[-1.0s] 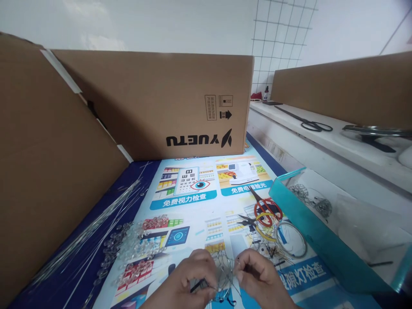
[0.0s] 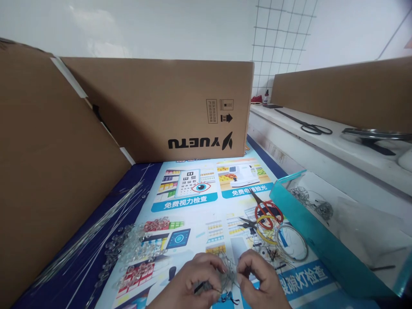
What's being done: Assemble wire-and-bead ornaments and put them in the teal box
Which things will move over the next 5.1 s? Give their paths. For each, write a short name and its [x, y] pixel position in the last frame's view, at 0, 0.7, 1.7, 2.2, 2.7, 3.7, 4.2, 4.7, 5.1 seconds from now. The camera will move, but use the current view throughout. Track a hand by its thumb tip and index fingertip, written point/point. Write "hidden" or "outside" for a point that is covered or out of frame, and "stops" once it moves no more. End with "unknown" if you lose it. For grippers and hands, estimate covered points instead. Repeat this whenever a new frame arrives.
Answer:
left hand: [218, 296]/[221, 297] [221, 296]/[224, 301] [214, 303]/[213, 306] outside [222, 305]/outside [223, 296]/[223, 303] [225, 294]/[222, 304] [226, 301]/[225, 308] [224, 298]/[221, 308]
right hand: [243, 276]/[243, 277] [248, 269]/[244, 277] [249, 273]/[246, 279] [235, 302]/[234, 301] unknown

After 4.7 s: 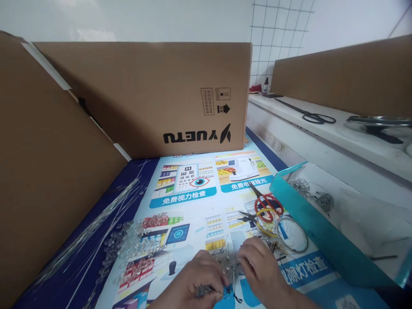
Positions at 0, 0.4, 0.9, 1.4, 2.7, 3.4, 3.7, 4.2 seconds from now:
wire-and-bead ornament: [228, 264] [227, 264] [227, 263] [225, 256] [228, 256] [227, 252] [224, 247] [227, 247]
left hand: [226, 297]/[225, 304] [224, 293]/[221, 304] [221, 278]/[223, 288] [213, 264]/[220, 267] [221, 269]/[219, 277] [219, 269]/[226, 270] [217, 263]/[223, 268] [219, 263]/[223, 268]
right hand: [245, 256]/[240, 263] [240, 275]/[230, 275] [237, 275]/[232, 281] [239, 275]/[228, 280] [238, 272]/[231, 279] [239, 271]/[231, 271] [244, 258]/[237, 260] [250, 254]/[241, 252]

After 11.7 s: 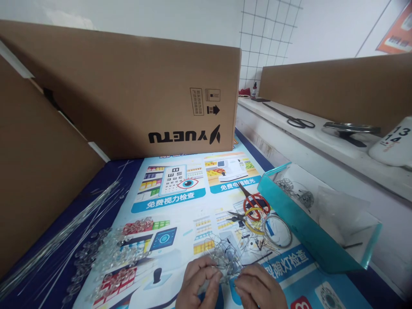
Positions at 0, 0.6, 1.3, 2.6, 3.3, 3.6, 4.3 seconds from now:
wire-and-bead ornament: hidden [229, 259] [229, 260] [228, 260] [200, 234] [198, 233] [197, 243]

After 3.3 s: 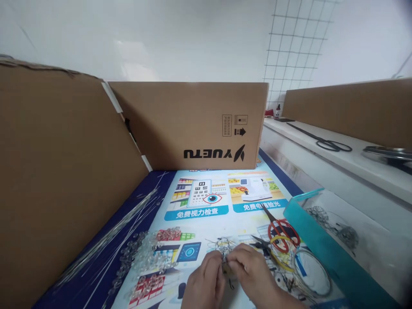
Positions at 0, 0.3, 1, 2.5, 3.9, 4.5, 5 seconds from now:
wire-and-bead ornament: [225, 257] [224, 254] [223, 265] stops
left hand: [217, 268]/[224, 263] [216, 267]/[223, 264] [221, 271]/[225, 276] [221, 271]/[225, 277] [223, 273]/[226, 284] [218, 273]/[225, 281] [222, 274]/[225, 285]
right hand: [235, 263]/[228, 268] [232, 261]/[231, 266] [229, 266]/[234, 272] [235, 273]/[233, 277] [232, 270]/[230, 279] [235, 271]/[228, 273] [238, 274]/[234, 280]

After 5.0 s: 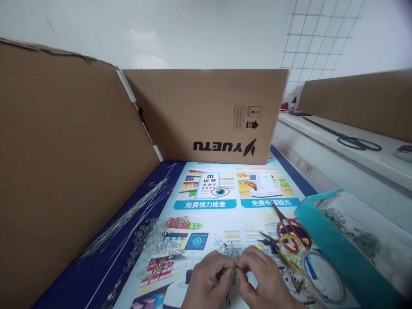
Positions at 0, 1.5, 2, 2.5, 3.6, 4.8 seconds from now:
wire-and-bead ornament: [233, 263] [233, 265] [230, 265] [233, 259] [231, 253] [233, 254]
left hand: [231, 268]/[233, 279] [230, 273]/[232, 280] [229, 259]/[224, 259] [230, 261]/[226, 264] [231, 273]/[232, 276] [228, 269]/[237, 261]
right hand: [247, 270]/[243, 276] [238, 279]/[237, 279] [236, 265]/[231, 276] [238, 260]/[231, 268] [243, 258]/[231, 267] [240, 267]/[240, 274]

